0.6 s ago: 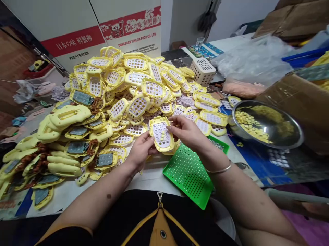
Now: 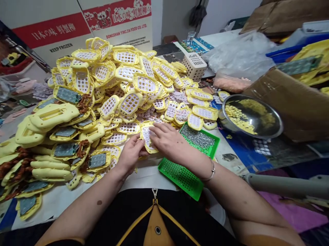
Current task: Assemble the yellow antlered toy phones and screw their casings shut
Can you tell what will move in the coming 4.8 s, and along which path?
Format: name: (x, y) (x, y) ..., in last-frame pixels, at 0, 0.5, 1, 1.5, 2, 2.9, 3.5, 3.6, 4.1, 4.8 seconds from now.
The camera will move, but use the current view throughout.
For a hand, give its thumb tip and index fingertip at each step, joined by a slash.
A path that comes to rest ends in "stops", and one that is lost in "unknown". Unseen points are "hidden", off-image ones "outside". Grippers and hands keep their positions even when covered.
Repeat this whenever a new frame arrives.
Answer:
yellow phone front shell with keypad: (149, 138) (151, 139) (145, 136) (140, 135) (138, 146) (139, 151) (139, 154) (139, 154) hidden hidden
yellow phone front shell with keypad: (195, 122) (195, 122) (195, 122) (195, 122) (195, 122) (163, 130) (148, 139) (149, 137) (139, 143) (145, 148)
yellow phone front shell with keypad: (205, 113) (205, 113) (205, 113) (205, 113) (205, 113) (205, 113) (205, 113) (205, 113) (205, 113) (201, 107)
left hand: (149, 139)/(147, 134) (150, 141)/(147, 136) (145, 140)/(142, 136) (141, 140)/(139, 136) (137, 147)/(138, 142) (152, 134)/(151, 129) (137, 129)/(135, 124) (141, 130)/(137, 123) (141, 136)/(142, 128) (178, 117)/(182, 110)
right hand: (153, 141)/(151, 138) (154, 143)/(154, 144) (158, 143)/(155, 146) (146, 154)/(149, 149) (191, 125)/(194, 121) (167, 147)/(163, 142) (164, 148)/(158, 146) (163, 147)/(157, 145) (198, 115)/(202, 110) (204, 114)/(200, 115)

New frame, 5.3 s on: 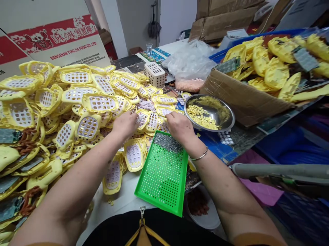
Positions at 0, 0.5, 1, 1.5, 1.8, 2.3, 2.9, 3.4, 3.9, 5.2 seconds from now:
yellow phone front shell with keypad: (165, 111) (146, 122) (124, 127) (109, 148) (108, 158) (88, 196) (76, 199) (39, 227) (60, 221) (97, 183)
yellow phone front shell with keypad: (164, 105) (164, 105) (164, 105) (163, 99) (143, 115) (112, 157) (122, 155) (112, 179) (134, 163) (134, 163)
left hand: (139, 123)/(138, 119) (132, 117)/(125, 105) (101, 117)/(123, 117) (81, 137)/(116, 133) (89, 138)/(115, 139) (101, 177)/(104, 170) (89, 184)/(89, 173) (64, 203)/(66, 185) (88, 190)/(93, 175) (129, 168)/(146, 155)
right hand: (171, 119)/(167, 122) (148, 133)/(145, 133) (149, 121)/(148, 113) (163, 109)/(165, 106) (151, 120)/(148, 120) (116, 167)/(115, 163) (127, 161)/(126, 163) (120, 175)/(117, 180) (116, 170)/(107, 167) (154, 106)/(155, 101)

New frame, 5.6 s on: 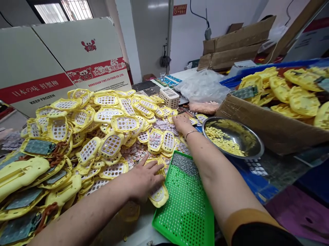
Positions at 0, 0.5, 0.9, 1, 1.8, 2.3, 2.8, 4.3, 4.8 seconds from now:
yellow phone front shell with keypad: (174, 119) (175, 118) (161, 117) (140, 141) (120, 208) (122, 208) (121, 209) (122, 213) (122, 213)
yellow phone front shell with keypad: (168, 141) (168, 141) (168, 141) (168, 141) (169, 141) (159, 138) (164, 135) hidden (170, 148)
left hand: (146, 200)/(166, 180) (152, 197)/(165, 173) (139, 164)/(135, 148) (127, 160)/(127, 150) (119, 199)/(113, 188) (118, 204)/(115, 191) (113, 210)/(111, 193) (119, 161)/(125, 165) unknown
right hand: (172, 125)/(173, 120) (173, 122)/(174, 118) (166, 125)/(157, 118) (153, 144)/(141, 138) (174, 142)/(173, 141) (158, 144)/(156, 145) (168, 147)/(166, 148) unknown

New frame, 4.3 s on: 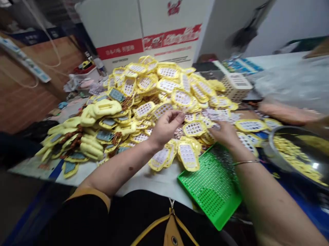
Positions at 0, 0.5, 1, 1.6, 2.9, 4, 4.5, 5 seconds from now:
yellow antlered phone back with circuit board: (123, 150) (123, 150) (123, 150) (128, 150) (123, 181) (110, 210) (98, 220) (107, 232)
yellow phone front shell with keypad: (161, 157) (161, 157) (161, 157) (161, 157) (159, 157) (147, 186) (157, 183) (155, 183)

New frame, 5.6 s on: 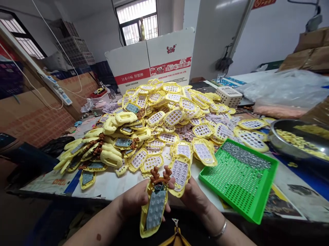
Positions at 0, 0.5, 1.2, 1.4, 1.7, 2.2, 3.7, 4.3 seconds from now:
yellow antlered phone back with circuit board: (155, 208) (153, 204) (154, 169) (158, 169) (161, 170) (161, 169) (162, 172) (165, 164)
yellow phone front shell with keypad: (179, 175) (176, 176) (169, 172) (166, 170) (165, 172) (165, 172) (167, 172) (168, 167)
left hand: (146, 199)/(174, 188) (145, 193)/(170, 181) (160, 157)/(160, 154) (166, 161)/(164, 154) (169, 166)/(165, 155) (167, 173)/(165, 156) (159, 169)/(166, 160) (168, 165)/(165, 154)
right hand: (189, 187)/(169, 168) (187, 185)/(168, 175) (168, 183)/(164, 164) (161, 184)/(161, 161) (157, 189)/(160, 164) (160, 187)/(163, 159) (163, 186)/(166, 158) (162, 181)/(166, 159)

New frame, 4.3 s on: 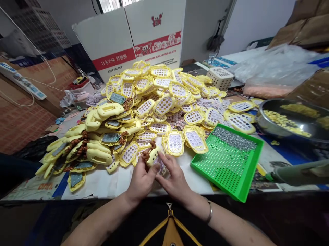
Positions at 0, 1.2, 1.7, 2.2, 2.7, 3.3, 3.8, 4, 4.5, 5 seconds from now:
yellow antlered phone back with circuit board: (156, 159) (150, 168) (154, 165) (157, 167) (154, 168) (154, 173) (155, 181) (159, 184) (153, 174) (166, 174)
yellow phone front shell with keypad: (159, 162) (151, 171) (154, 170) (156, 172) (155, 174) (155, 173) (156, 179) (161, 182) (153, 177) (166, 176)
left hand: (158, 162)/(155, 149) (152, 168)/(151, 156) (147, 166)/(145, 160) (147, 166)/(147, 159) (152, 172)/(155, 163) (150, 157)/(154, 158) (144, 179)/(152, 155) (148, 179)/(147, 166) (159, 177)/(155, 167) (164, 176)/(162, 168)
right hand: (153, 176)/(157, 154) (154, 170)/(149, 162) (157, 176)/(153, 161) (160, 175)/(154, 169) (159, 173)/(153, 176) (164, 168)/(159, 177) (162, 171)/(151, 181) (164, 174)/(156, 176) (160, 183)/(155, 175) (164, 180)/(161, 169)

